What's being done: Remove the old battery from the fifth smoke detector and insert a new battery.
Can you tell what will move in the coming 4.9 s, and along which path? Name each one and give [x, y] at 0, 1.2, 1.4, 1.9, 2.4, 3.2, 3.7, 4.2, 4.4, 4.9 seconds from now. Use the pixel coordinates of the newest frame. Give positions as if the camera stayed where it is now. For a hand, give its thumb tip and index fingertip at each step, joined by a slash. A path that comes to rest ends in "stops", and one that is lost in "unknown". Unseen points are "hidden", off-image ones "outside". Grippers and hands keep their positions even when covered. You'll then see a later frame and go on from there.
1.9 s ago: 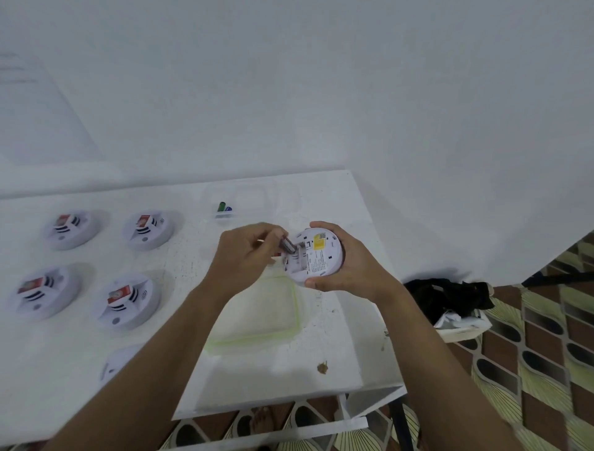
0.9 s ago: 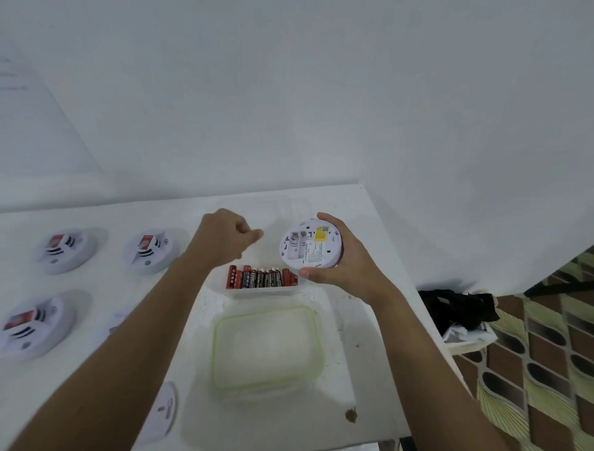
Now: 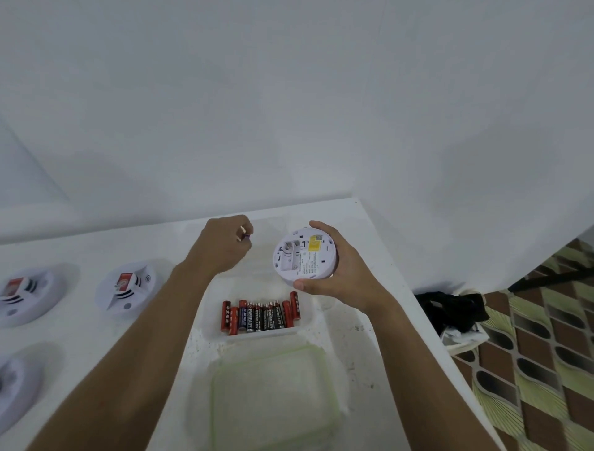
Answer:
white round smoke detector: [305, 256] [307, 263] [304, 264] [300, 262] [294, 260] [299, 261] [312, 260] [312, 268] [312, 275] [315, 295]
blue AA battery: [242, 233] [291, 266] [289, 269] [285, 269] [284, 262] [289, 263] [301, 263] [300, 271] [300, 280] [300, 301]
green AA battery: [219, 256] [219, 256] [219, 256] [219, 256] hidden hidden [267, 227] [286, 265] [292, 280] [289, 302]
left hand: [245, 239]/[249, 237] [289, 244]/[290, 247] [285, 248]/[284, 260] [285, 257]/[289, 255] [226, 248]/[223, 247] [224, 252]/[228, 250] [273, 228]/[281, 226] [279, 266]/[295, 258] [289, 286]/[296, 275] [282, 312]/[296, 292]
right hand: [297, 285]/[310, 228] [300, 291]/[308, 237] [292, 291]/[304, 236] [287, 288]/[300, 236] [285, 289]/[298, 233] [289, 289]/[304, 234] [299, 289]/[316, 235] [296, 297]/[314, 239] [298, 307]/[313, 246] [305, 333]/[316, 267]

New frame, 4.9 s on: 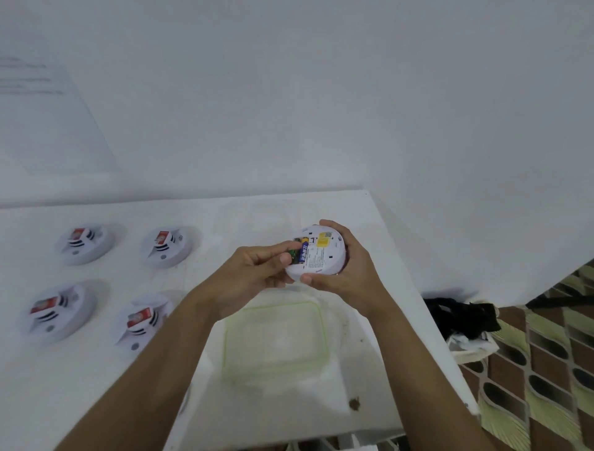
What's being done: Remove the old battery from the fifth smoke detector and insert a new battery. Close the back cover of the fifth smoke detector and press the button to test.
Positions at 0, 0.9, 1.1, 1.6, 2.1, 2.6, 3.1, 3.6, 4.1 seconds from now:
white round smoke detector: [316, 253] [262, 285] [248, 301] [217, 338] [168, 366] [107, 390] [73, 400] [64, 402] [36, 387]
blue AA battery: [303, 252] [250, 284] [238, 297] [205, 334] [156, 367] hidden hidden hidden hidden
green AA battery: [294, 254] [237, 289] [225, 298] [186, 338] [131, 375] hidden hidden hidden hidden
white detector back cover: [173, 387] [173, 387] [173, 387] [176, 381] [135, 335] [131, 358] [121, 362] [121, 357] [107, 330]
left hand: [287, 257]/[301, 247] [225, 287]/[242, 276] [174, 310]/[188, 301] [145, 434]/[159, 364] [87, 384]/[84, 349] [67, 426]/[67, 364] [33, 443]/[66, 367] [32, 438]/[70, 358] [17, 415]/[24, 365]
right hand: [306, 281]/[319, 232] [251, 328]/[273, 258] [236, 343]/[261, 274] [201, 382]/[228, 315] [154, 420]/[183, 337] [101, 440]/[121, 347] [76, 444]/[103, 344] outside/[80, 347] [4, 396]/[73, 336]

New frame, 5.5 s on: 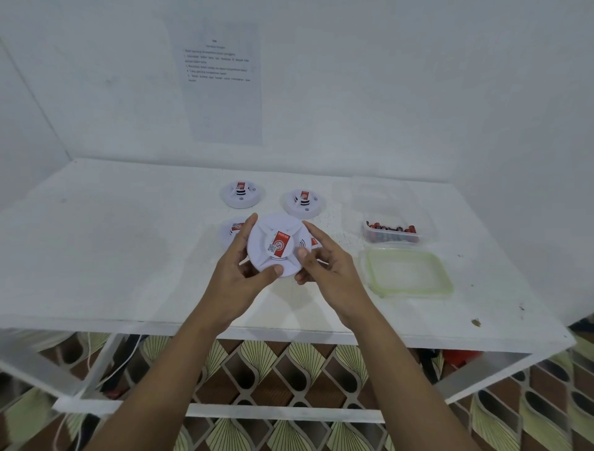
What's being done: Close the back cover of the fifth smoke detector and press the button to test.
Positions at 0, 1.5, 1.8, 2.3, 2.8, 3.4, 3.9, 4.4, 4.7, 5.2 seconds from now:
white round smoke detector: [279, 245] [291, 235] [296, 223] [299, 215] [277, 210] [210, 204] [180, 205] [182, 210] stops
left hand: [280, 266]/[259, 218] [289, 249]/[274, 213] [294, 236]/[283, 202] [299, 227]/[285, 194] [277, 218]/[259, 196] [205, 214]/[193, 191] [174, 208]/[173, 199] [173, 211]/[168, 218] [173, 214]/[164, 221] [202, 190]/[201, 179]
right hand: [297, 247]/[298, 221] [309, 237]/[307, 217] [313, 224]/[311, 203] [315, 215]/[312, 194] [294, 213]/[291, 191] [229, 206]/[226, 185] [199, 211]/[200, 207] [199, 211]/[198, 207] [200, 213]/[200, 215] [224, 189]/[222, 181]

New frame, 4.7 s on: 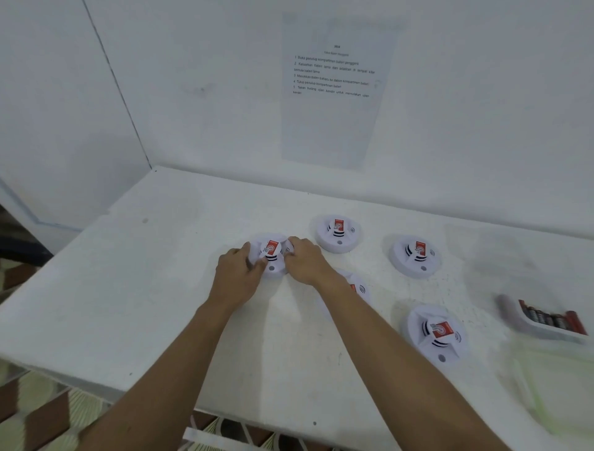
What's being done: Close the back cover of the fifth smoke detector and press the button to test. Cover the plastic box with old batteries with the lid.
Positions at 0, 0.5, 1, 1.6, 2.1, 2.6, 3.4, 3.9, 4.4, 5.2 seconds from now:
clear green-rimmed lid: [562, 392] [562, 392] [562, 392] [562, 386] outside outside [564, 309] [558, 307] [565, 309] outside
clear plastic box of batteries: [550, 317] [550, 317] [550, 317] [550, 317] [550, 317] [550, 317] [550, 317] [554, 319] [561, 320] outside
left hand: [263, 259]/[253, 266] [313, 247]/[311, 230] [544, 360]/[532, 341] [525, 369]/[507, 353] outside/[565, 309] [566, 268]/[572, 281] [543, 295]/[521, 269] [538, 296]/[508, 270] [552, 299]/[524, 267] outside
right hand: [291, 256]/[289, 258] [339, 247]/[333, 232] [573, 348]/[559, 333] outside outside outside outside outside outside outside

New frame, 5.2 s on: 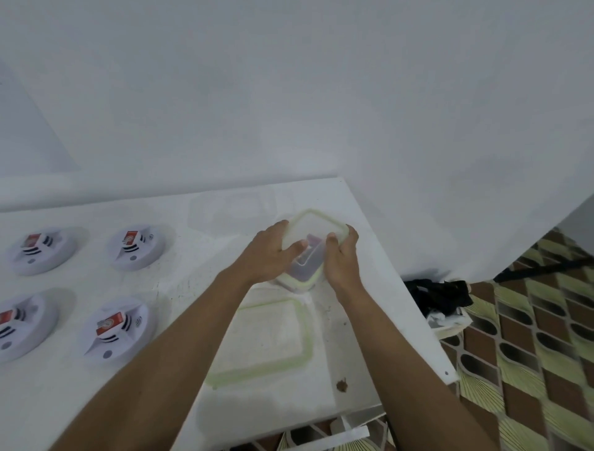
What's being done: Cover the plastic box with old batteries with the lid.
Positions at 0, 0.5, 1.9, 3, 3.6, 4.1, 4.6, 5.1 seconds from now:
clear green-rimmed lid: [310, 245] [307, 246] [312, 259] [316, 251] [305, 248] [254, 255] [246, 261] [246, 261]
clear plastic box of batteries: [307, 256] [305, 257] [311, 266] [314, 258] [304, 256] [256, 264] [247, 269] [247, 269]
left hand: [305, 239]/[289, 220] [299, 234]/[291, 227] [306, 236]/[297, 214] [324, 246]/[302, 212] [303, 237]/[269, 217] [227, 248]/[200, 239] [187, 269]/[182, 250] [217, 342]/[197, 332]
right hand: [334, 236]/[344, 225] [334, 234]/[342, 225] [327, 236]/[321, 236] [344, 230]/[344, 224] [330, 229]/[332, 228] [290, 246]/[291, 270] [305, 257]/[294, 258] [301, 324]/[306, 300]

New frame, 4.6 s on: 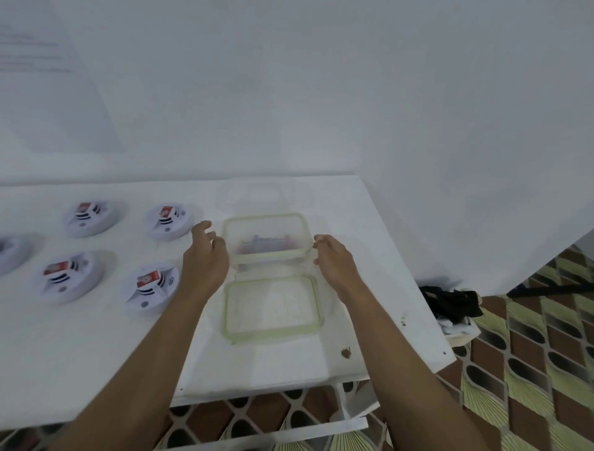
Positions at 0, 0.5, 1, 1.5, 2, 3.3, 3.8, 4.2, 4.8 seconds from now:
clear green-rimmed lid: [272, 307] [273, 310] [272, 260] [263, 202] [260, 177] [262, 191] [263, 190] [270, 183] [272, 184]
left hand: [216, 238]/[212, 223] [236, 305]/[220, 295] [220, 251]/[215, 244] [195, 179]/[209, 197] [234, 166]/[215, 164] [232, 181]/[227, 175] [243, 181]/[242, 165] [268, 178]/[240, 186] [267, 170]/[253, 166]
right hand: [320, 238]/[310, 239] [312, 297]/[318, 278] [324, 252]/[331, 231] [319, 193]/[305, 190] [291, 176]/[288, 164] [290, 180]/[292, 179] [290, 174]/[293, 172] [288, 166]/[294, 167] [289, 167]/[290, 163]

